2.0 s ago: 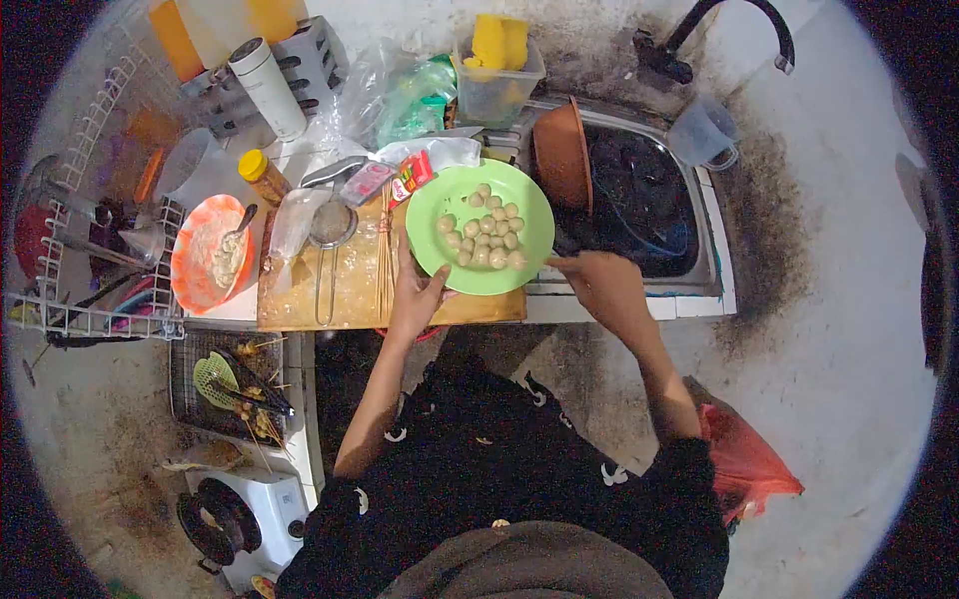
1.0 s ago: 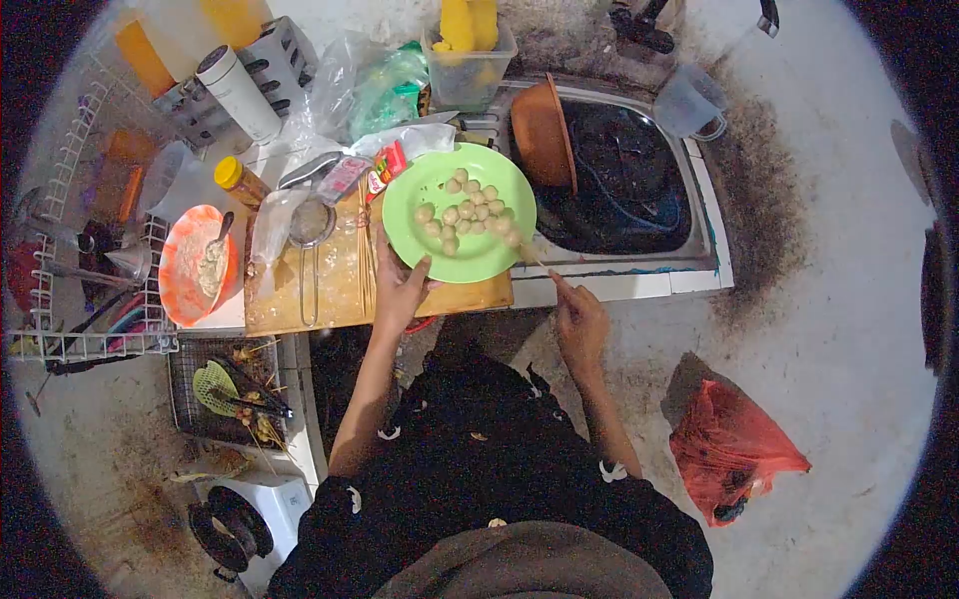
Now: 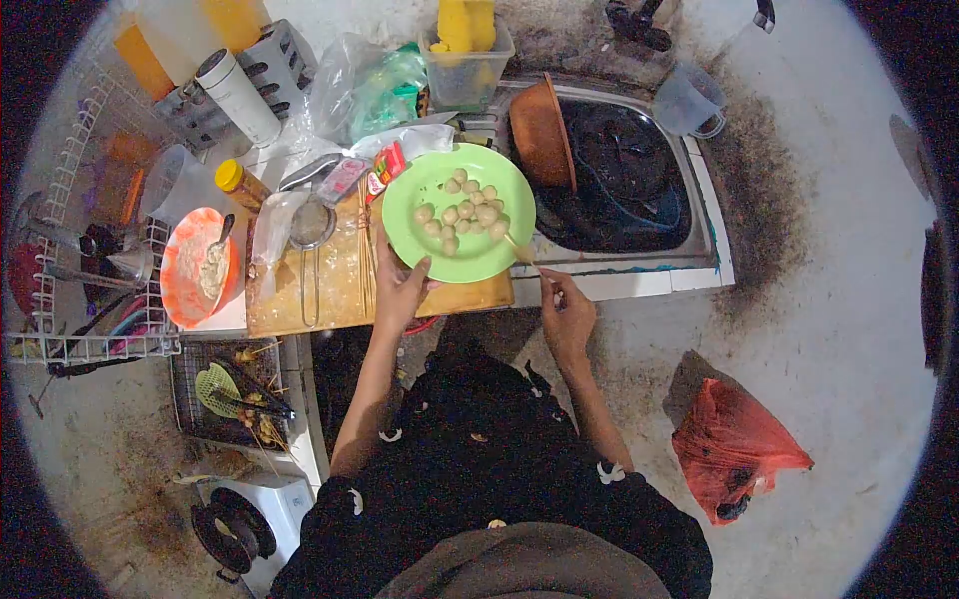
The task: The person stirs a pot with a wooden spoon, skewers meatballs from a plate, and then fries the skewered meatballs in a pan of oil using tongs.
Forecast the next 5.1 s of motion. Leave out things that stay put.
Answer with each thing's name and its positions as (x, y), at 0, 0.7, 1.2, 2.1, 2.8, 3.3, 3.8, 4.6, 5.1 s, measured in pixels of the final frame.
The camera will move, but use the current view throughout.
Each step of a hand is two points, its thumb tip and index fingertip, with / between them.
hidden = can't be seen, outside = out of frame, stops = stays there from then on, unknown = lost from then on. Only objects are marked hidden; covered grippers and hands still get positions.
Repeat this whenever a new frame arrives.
wooden skewer with meatballs: (514, 244) (548, 260) (542, 268) (522, 254) (557, 286) (551, 281) (547, 277) (595, 274) (523, 228)
right hand: (548, 282)/(549, 271) (591, 296)/(596, 295) (577, 302)/(582, 302) (560, 281)/(565, 280) (594, 315)/(600, 316) (583, 310)/(589, 311) (570, 298)/(574, 297) (623, 299)/(621, 299) (566, 238)/(564, 231)

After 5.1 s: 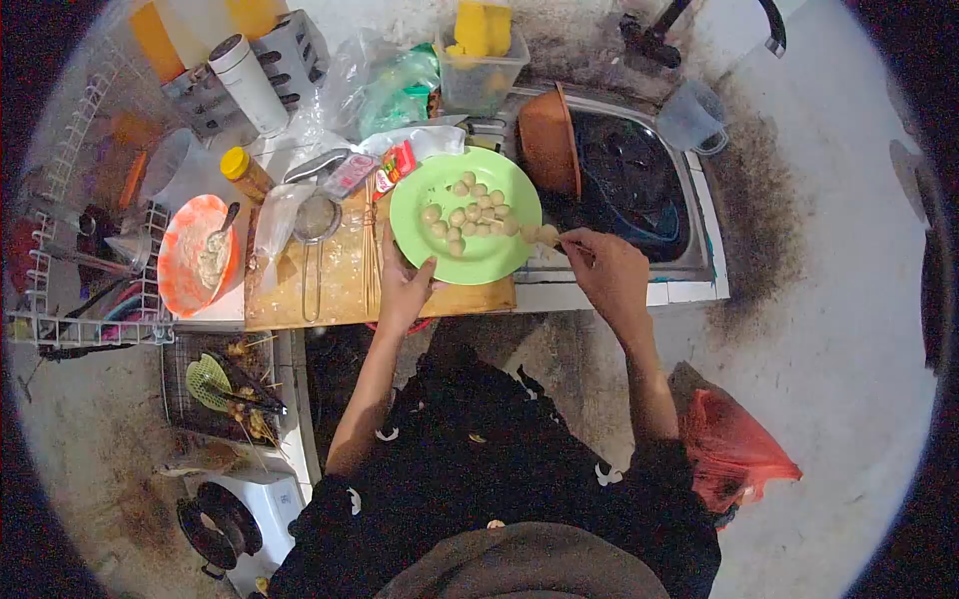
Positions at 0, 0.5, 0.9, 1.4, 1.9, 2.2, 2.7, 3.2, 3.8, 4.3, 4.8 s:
wooden skewer with meatballs: (532, 234) (517, 206) (499, 197) (576, 270) (562, 265) (568, 264) (568, 264) (557, 263) (554, 256) (490, 230) (466, 248)
left hand: (434, 260)/(392, 214) (432, 259)/(386, 216) (431, 259)/(387, 216) (435, 260)/(396, 215) (432, 260)/(393, 216) (434, 260)/(391, 218) (433, 260)/(389, 217) (433, 259)/(390, 215) (435, 260)/(397, 219) (477, 260)/(480, 250) (463, 268)/(471, 257)
right hand: (574, 245)/(572, 238) (552, 201)/(551, 202) (524, 186)/(525, 184) (627, 289)/(625, 279) (610, 279)/(608, 269) (621, 277)/(617, 270) (617, 278)/(612, 269) (603, 273)/(600, 267) (596, 278)/(600, 281) (520, 285)/(519, 285) (506, 295)/(506, 293)

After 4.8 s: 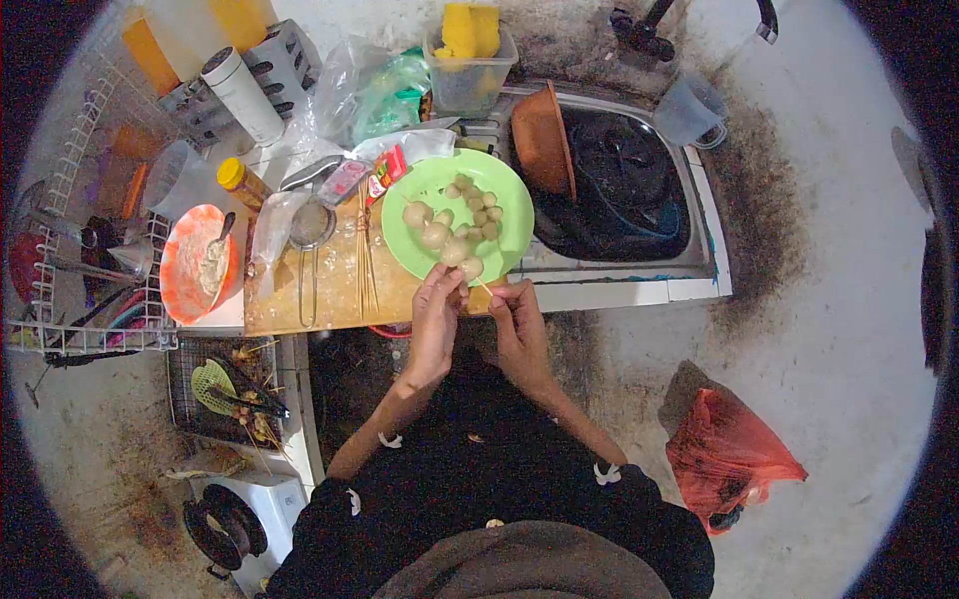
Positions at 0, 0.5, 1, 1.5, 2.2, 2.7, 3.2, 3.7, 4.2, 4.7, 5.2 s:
wooden skewer with meatballs: (454, 252) (467, 254) (421, 268) (358, 273) (312, 309) (325, 288) (348, 305) (365, 255) (335, 253) (302, 268) (316, 248)
metal spoon with dark handle: (222, 235) (222, 235) (222, 235) (222, 235) (214, 241) (221, 207) (221, 262) stops
large kitchen knife: (340, 159) (340, 159) (340, 159) (340, 159) (340, 159) (340, 159) (340, 159) (340, 159) (340, 159) (332, 174) (378, 48)
clear plastic bag: (346, 90) (346, 90) (346, 90) (346, 90) (346, 90) (346, 90) (346, 90) (346, 90) (346, 90) (346, 90) (340, 47)
white plastic bag: (412, 144) (412, 144) (412, 144) (412, 144) (412, 144) (412, 144) (412, 144) (412, 144) (412, 144) (412, 144) (401, 117)
left hand: (451, 272)/(460, 260) (487, 308)/(490, 297) (429, 311)/(433, 304) (359, 328)/(367, 312) (312, 368)/(319, 347) (318, 341)/(330, 321) (337, 345)/(348, 327) (358, 316)/(371, 305) (329, 316)/(343, 315) (301, 328)/(313, 329) (311, 310)/(324, 307)
right hand: (495, 298)/(495, 296) (496, 306)/(494, 297) (457, 341)/(460, 328) (417, 254)/(418, 238) (231, 231)/(235, 224) (240, 202)/(248, 209) (226, 246)/(240, 237) (402, 284)/(400, 273) (383, 185)/(378, 168) (308, 178)/(304, 171) (325, 70)/(329, 40)

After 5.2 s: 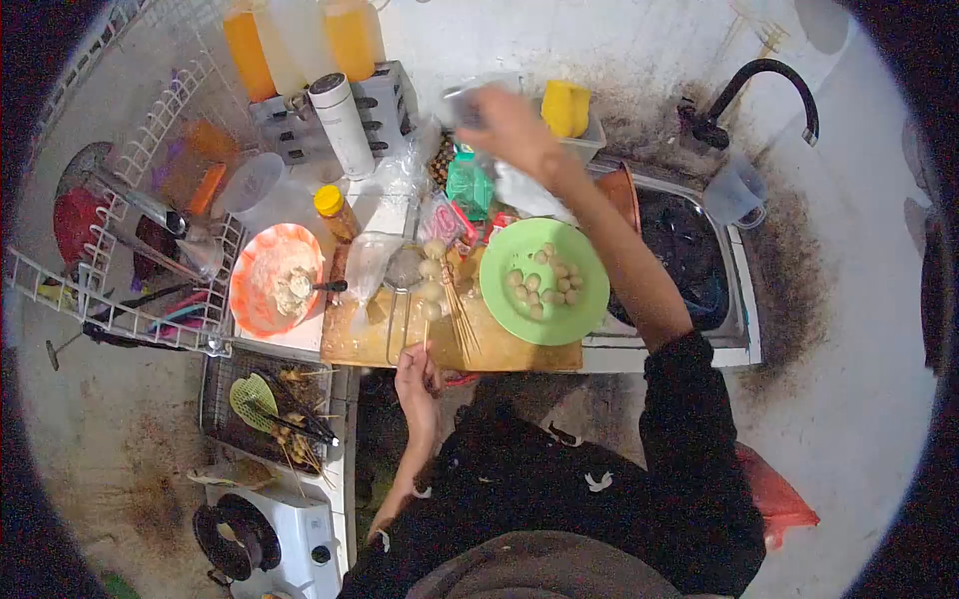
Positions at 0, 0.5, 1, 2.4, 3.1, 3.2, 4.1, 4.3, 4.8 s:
wooden skewer with meatballs: (430, 292) (439, 277) (456, 282) (501, 262) (498, 264) stops
large kitchen knife: (502, 117) (604, 207) (625, 201) (559, 302) (563, 303) (571, 289) (569, 298) (569, 302) (580, 277)
clear plastic bag: (468, 108) (476, 192) stops
white plastic bag: (524, 189) (615, 239) (630, 300) stops
left hand: (418, 348)/(430, 347) (426, 334)/(438, 326) (442, 337)/(451, 329) (475, 307)/(487, 303) stops
right hand: (462, 129)/(468, 101) (634, 219)/(626, 206) (669, 248)/(674, 224) (626, 357)/(623, 328) (633, 360)/(631, 332) (642, 353)/(642, 325) (644, 356)/(643, 328) (643, 358)/(642, 330) (656, 344)/(656, 314)

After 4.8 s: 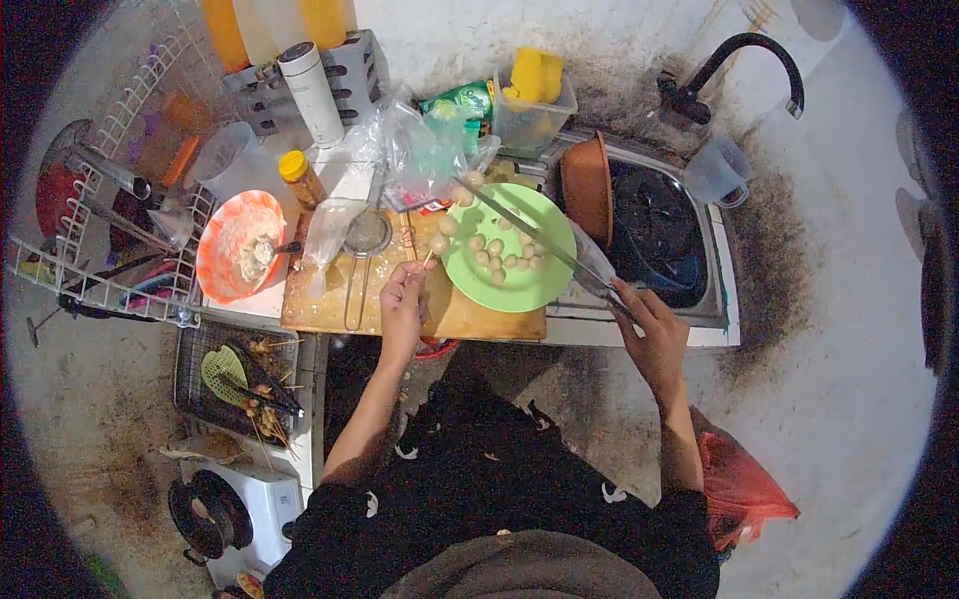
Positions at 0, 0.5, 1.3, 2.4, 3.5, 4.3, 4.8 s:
wooden skewer with meatballs: (448, 229) (446, 229) (447, 227) (404, 265) (419, 241) (492, 231) (557, 250)
large kitchen knife: (542, 241) (538, 255) (563, 237) (553, 244) (385, 234) (392, 249) (392, 249)
clear plastic bag: (432, 151) (432, 151) (432, 151) (432, 151) (369, 125) (350, 141) (350, 141)
right hand: (621, 313)/(621, 280) (616, 319)/(613, 287) (630, 305)/(629, 273) (589, 310)/(600, 274) (404, 303)/(400, 273) (499, 303)/(488, 298) (618, 270)/(610, 256)

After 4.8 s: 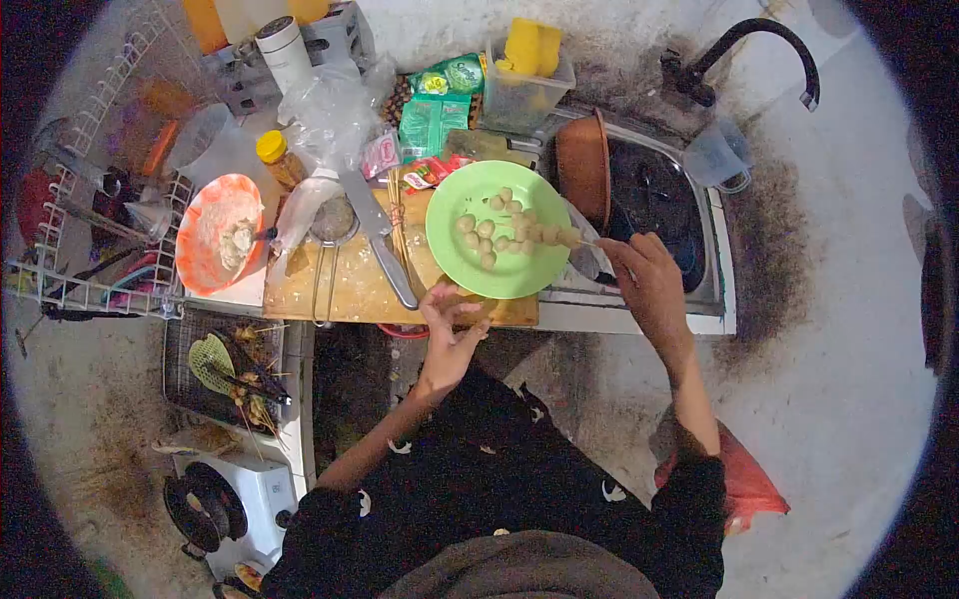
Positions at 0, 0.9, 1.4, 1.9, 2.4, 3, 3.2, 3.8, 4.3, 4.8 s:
wooden skewer with meatballs: (551, 235) (535, 213) (539, 203) (547, 211) (542, 210) (538, 204) (523, 220) (389, 216) (373, 227) (393, 225)
large kitchen knife: (375, 232) (375, 232) (375, 232) (375, 232) (375, 232) (375, 232) (375, 232) (365, 214) (411, 206) (491, 209)
clear plastic bag: (333, 117) (333, 117) (333, 117) (333, 117) (333, 117) (333, 117) (333, 117) (333, 117) (314, 116) (412, 86)
left hand: (483, 325)/(450, 283) (483, 291)/(441, 253) (480, 291)/(439, 252) (479, 292)/(438, 254) (480, 293)/(440, 253) (475, 308)/(464, 279) (515, 325)/(521, 300) (403, 290)/(419, 284) (358, 296)/(373, 286) (366, 278)/(383, 273)
right hand: (618, 258)/(609, 244) (589, 213)/(570, 201) (598, 200)/(583, 189) (607, 206)/(592, 198) (596, 200)/(583, 196) (602, 203)/(592, 200) (585, 252)/(575, 247) (435, 291)/(437, 263) (445, 259)/(450, 235) (520, 244)/(521, 216)

